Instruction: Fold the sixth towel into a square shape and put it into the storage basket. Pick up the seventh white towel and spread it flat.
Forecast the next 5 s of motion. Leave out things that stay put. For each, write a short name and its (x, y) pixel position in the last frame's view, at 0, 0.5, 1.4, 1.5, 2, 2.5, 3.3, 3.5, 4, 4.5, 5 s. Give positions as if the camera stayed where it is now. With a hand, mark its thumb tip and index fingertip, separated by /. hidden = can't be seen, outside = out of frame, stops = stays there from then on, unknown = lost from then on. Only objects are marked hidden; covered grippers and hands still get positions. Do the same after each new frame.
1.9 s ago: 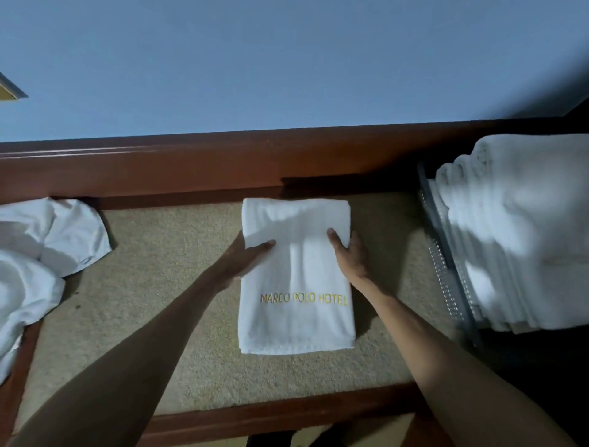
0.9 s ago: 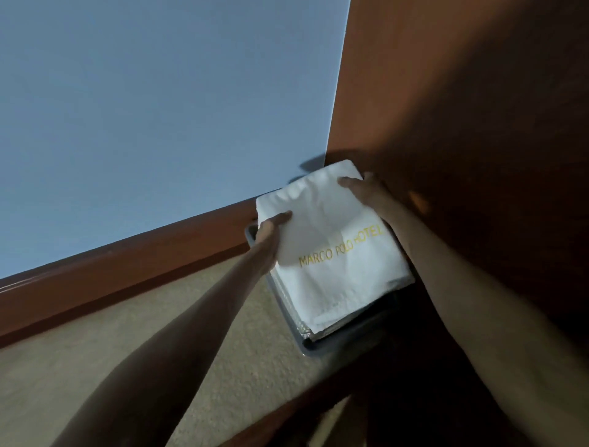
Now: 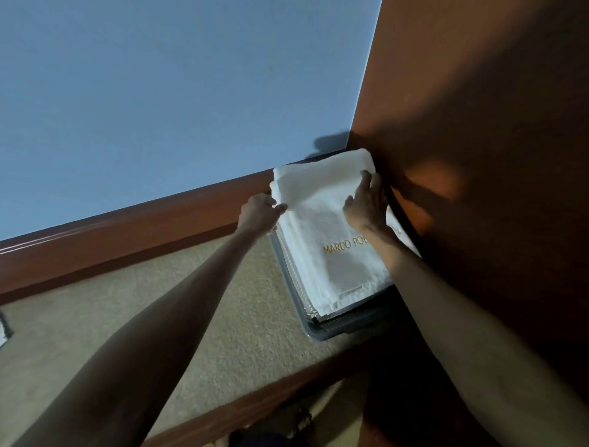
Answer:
folded white towel with gold lettering: (333, 230) (342, 215) stops
loose white towel: hidden outside outside outside outside outside outside outside outside (118, 289) (157, 323)
left hand: (287, 205)/(278, 212) (126, 283)/(131, 280) outside outside outside outside outside unknown
right hand: (352, 200)/(364, 177) (141, 224)/(144, 224) outside outside outside outside outside outside outside (70, 246)/(82, 261) (150, 273)/(160, 266)

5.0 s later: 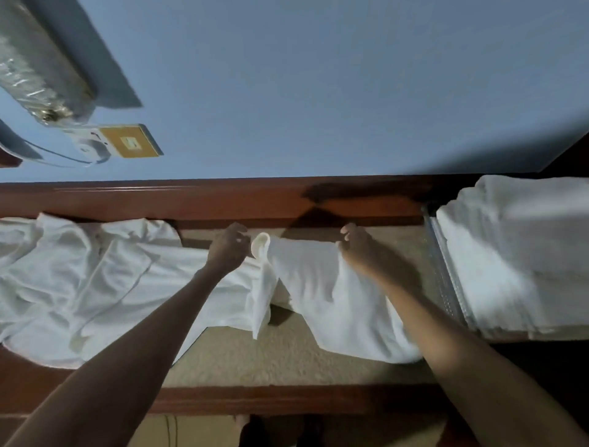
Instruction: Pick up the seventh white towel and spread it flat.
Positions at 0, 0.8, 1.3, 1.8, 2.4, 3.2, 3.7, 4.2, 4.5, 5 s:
loose white towel: (290, 286) (291, 290) (307, 280) (315, 267) (286, 270) (278, 262) (281, 260) (261, 264) (274, 261) (271, 258)
left hand: (246, 239)/(246, 241) (292, 288)/(298, 265) (313, 236)/(311, 240) (307, 198)/(293, 209) (272, 156)/(271, 167) (264, 145)/(277, 154) (252, 175)/(254, 180) (253, 121)/(263, 134) (258, 141)/(257, 157) (236, 141)/(241, 157)
right hand: (339, 243)/(343, 238) (321, 285)/(322, 285) (331, 233)/(337, 243) (380, 138)/(382, 150) (296, 156)/(306, 174) (287, 175)/(286, 165) (287, 114)/(300, 128) (270, 151)/(271, 151) (291, 110)/(299, 130) (303, 127)/(304, 116)

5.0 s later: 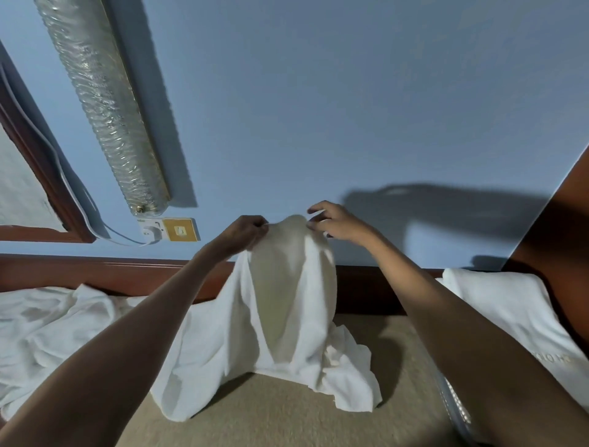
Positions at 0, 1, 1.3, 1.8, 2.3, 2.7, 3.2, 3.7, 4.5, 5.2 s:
loose white towel: (276, 323) (280, 312) (287, 308) (298, 300) (288, 292) (295, 279) (299, 278) (305, 304) (323, 292) (308, 293)
left hand: (262, 229)/(265, 238) (269, 209)/(277, 216) (271, 203)/(272, 212) (274, 209)/(262, 223) (273, 207)/(253, 211) (227, 168)/(223, 168) (247, 144)/(242, 144) (291, 159)/(291, 145) (214, 200)/(209, 199) (249, 184)/(248, 191)
right hand: (305, 223)/(307, 217) (290, 231)/(290, 224) (300, 192)/(313, 208) (311, 212)/(317, 203) (295, 178)/(316, 191) (317, 145)/(333, 163) (337, 149)/(347, 153) (298, 184)/(302, 189) (308, 180)/(312, 194) (327, 184)/(341, 198)

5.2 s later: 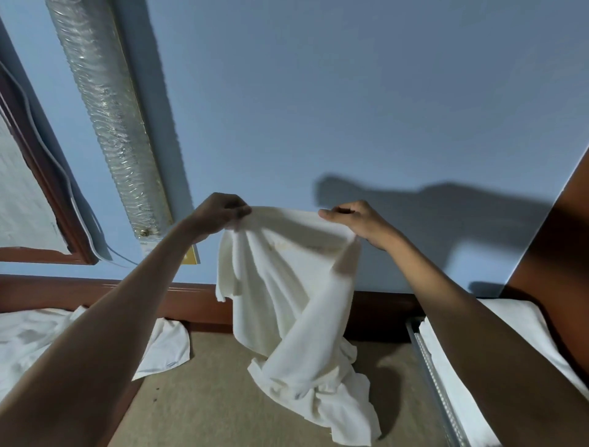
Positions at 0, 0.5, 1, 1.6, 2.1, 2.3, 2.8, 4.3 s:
loose white towel: (302, 318) (299, 338) (288, 327) (290, 334) (295, 346) (289, 343) (270, 336) (273, 333)
left hand: (247, 212)/(246, 217) (282, 244)/(276, 248) (243, 236)/(238, 244) (263, 235)/(255, 247) (298, 255)/(297, 251) (288, 232)/(279, 235) (269, 219)/(265, 226) (266, 225)/(263, 221)
right hand: (320, 213)/(333, 226) (278, 223)/(294, 235) (299, 233)/(311, 242) (293, 230)/(324, 240) (290, 223)/(315, 235) (299, 234)/(305, 239) (277, 248)/(281, 243) (283, 228)/(296, 242)

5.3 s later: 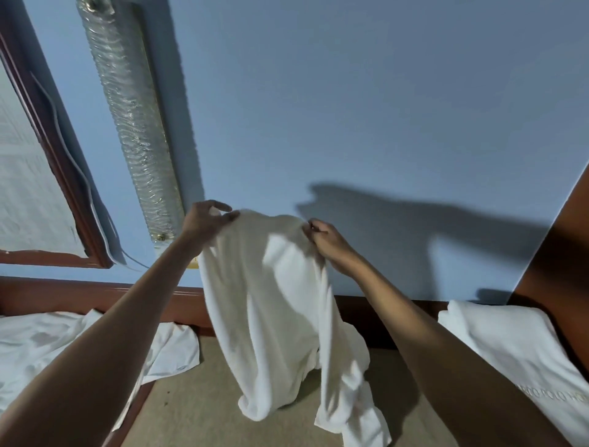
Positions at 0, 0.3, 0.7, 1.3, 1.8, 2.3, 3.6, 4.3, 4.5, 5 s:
loose white towel: (285, 318) (295, 308) (289, 324) (299, 334) (295, 324) (298, 331) (294, 338) (287, 326) (288, 329) (294, 332)
left hand: (240, 210)/(231, 209) (287, 206)/(288, 218) (278, 181)/(258, 204) (289, 241)/(292, 242) (280, 188)/(268, 207) (295, 249)/(295, 248) (304, 249)/(301, 252) (261, 219)/(258, 233) (283, 252)/(272, 233) (307, 233)/(292, 245)
right hand: (303, 229)/(307, 240) (290, 172)/(294, 189) (306, 258)/(309, 253) (291, 209)/(315, 228) (323, 265)/(330, 270) (298, 211)/(313, 226) (308, 237)/(308, 245) (336, 259)/(337, 266) (329, 236)/(332, 244) (342, 270)/(345, 275)

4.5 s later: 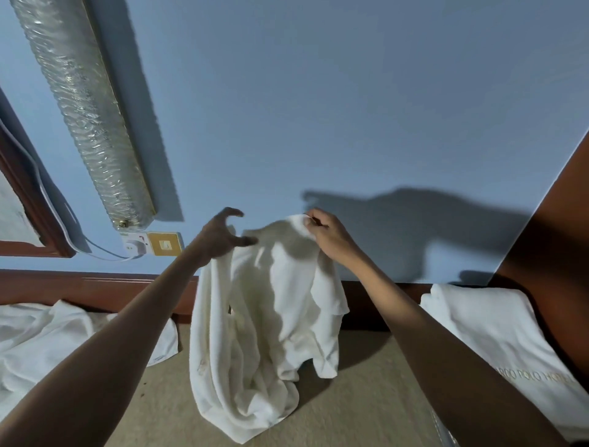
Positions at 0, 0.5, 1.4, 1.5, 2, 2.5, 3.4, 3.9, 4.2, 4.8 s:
loose white towel: (262, 323) (268, 327) (262, 355) (261, 359) (255, 369) (245, 366) (192, 306) (189, 305) (178, 315) (153, 329)
left hand: (258, 240)/(246, 218) (283, 218)/(265, 232) (258, 261)/(268, 262) (265, 270)/(271, 269) (263, 308)/(263, 308) (238, 295)/(241, 294) (100, 109)/(117, 103) (37, 105)/(54, 96) (8, 89)/(30, 78) outside
right hand: (307, 221)/(310, 230) (322, 258)/(325, 263) (295, 267)/(282, 269) (288, 272)/(277, 276) (272, 309)/(264, 313) (256, 295)/(259, 312) (217, 175)/(274, 169) (275, 151)/(272, 166) (259, 168)/(263, 191) (258, 179)/(248, 188)

